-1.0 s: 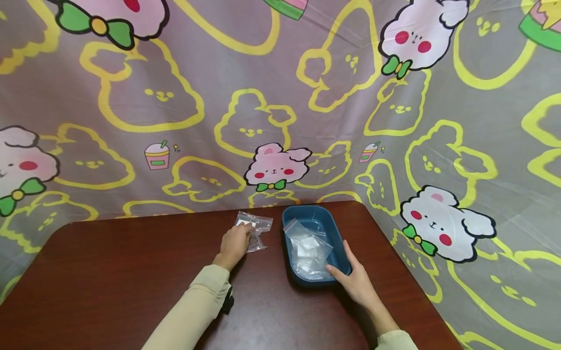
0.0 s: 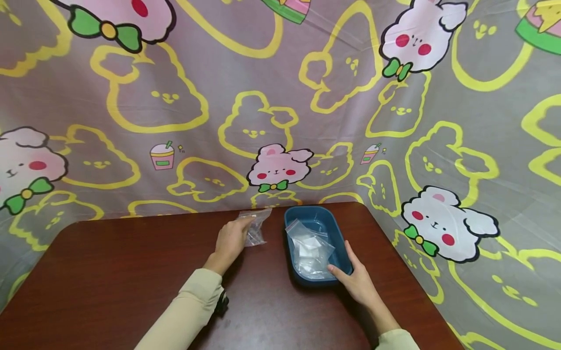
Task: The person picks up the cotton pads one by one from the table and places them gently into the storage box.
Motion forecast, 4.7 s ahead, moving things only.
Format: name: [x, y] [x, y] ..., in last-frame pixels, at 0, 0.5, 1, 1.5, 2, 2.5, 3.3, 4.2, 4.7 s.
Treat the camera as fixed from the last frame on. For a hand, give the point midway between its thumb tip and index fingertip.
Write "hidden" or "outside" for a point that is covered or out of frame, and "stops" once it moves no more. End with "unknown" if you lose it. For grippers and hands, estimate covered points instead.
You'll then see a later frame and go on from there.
clear plastic packet of cotton pads: [254, 227] [245, 228] [248, 236] [251, 238] [268, 238] [285, 230] [302, 223] [308, 236] [309, 239]
left hand: [253, 222] [242, 222] [243, 228] [247, 233] [264, 231] [282, 225] [299, 213] [307, 224] [309, 234]

